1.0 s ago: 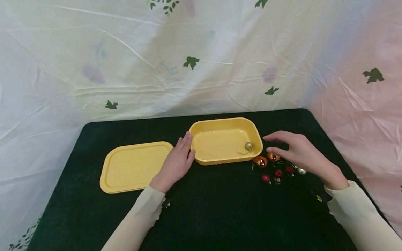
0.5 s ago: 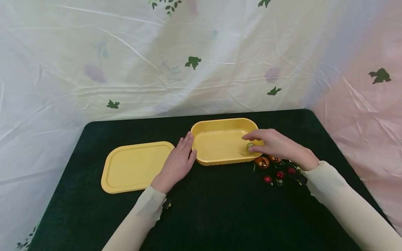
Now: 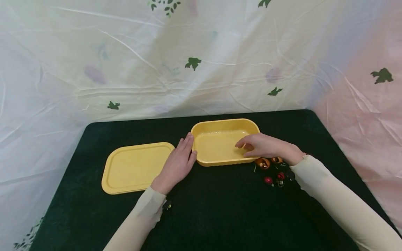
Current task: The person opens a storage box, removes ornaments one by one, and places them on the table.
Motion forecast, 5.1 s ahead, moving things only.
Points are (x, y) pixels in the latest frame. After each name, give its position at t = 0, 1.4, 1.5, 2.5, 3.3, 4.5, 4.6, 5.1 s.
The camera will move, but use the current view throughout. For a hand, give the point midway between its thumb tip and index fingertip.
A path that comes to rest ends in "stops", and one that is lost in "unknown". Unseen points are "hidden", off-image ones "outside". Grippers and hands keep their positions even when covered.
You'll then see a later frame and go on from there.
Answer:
small pale gold ball ornament: hidden hidden hidden (238, 157) (239, 154) (274, 153) (280, 154) (301, 157)
right hand: (241, 151) (238, 150) (238, 151) (235, 156) (238, 152) (275, 152) (280, 152) (301, 156)

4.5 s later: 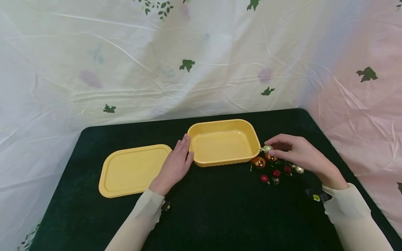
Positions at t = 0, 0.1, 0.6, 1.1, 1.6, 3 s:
small pale gold ball ornament: (268, 149) (273, 149) (293, 152) (310, 158) (317, 163) (309, 166)
right hand: (268, 148) (273, 148) (293, 151) (311, 156) (317, 161) (309, 164)

